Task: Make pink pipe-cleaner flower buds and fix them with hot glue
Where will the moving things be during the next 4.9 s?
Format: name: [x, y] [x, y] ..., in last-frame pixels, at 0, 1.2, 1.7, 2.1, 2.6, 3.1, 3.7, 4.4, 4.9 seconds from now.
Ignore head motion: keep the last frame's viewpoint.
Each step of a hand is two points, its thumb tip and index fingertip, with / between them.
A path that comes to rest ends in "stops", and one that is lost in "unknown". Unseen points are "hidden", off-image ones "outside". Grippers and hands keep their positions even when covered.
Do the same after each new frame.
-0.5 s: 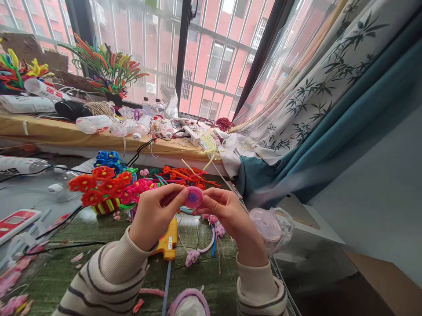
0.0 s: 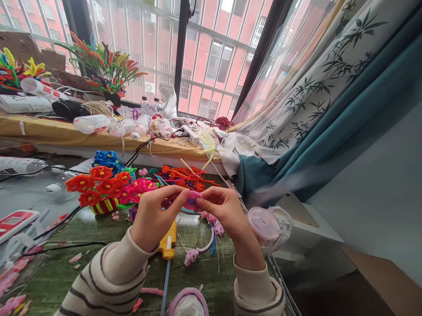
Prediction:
pink pipe-cleaner coil with tail: [193, 199] [197, 208] [193, 211] [188, 218] [187, 218] [187, 217] stops
yellow hot glue gun: [169, 240] [169, 240] [135, 233] [141, 234] stops
left hand: [191, 194]/[190, 199] [145, 251]/[163, 235] [146, 238]/[147, 242] [149, 240]/[156, 242] [147, 243]/[153, 247] [149, 245]/[153, 248] [150, 245]/[148, 250] [148, 245]/[147, 251] [149, 245]/[146, 252]
right hand: [192, 203]/[196, 202] [200, 207]/[199, 207] [195, 213]/[197, 213] [188, 218]/[191, 217] stops

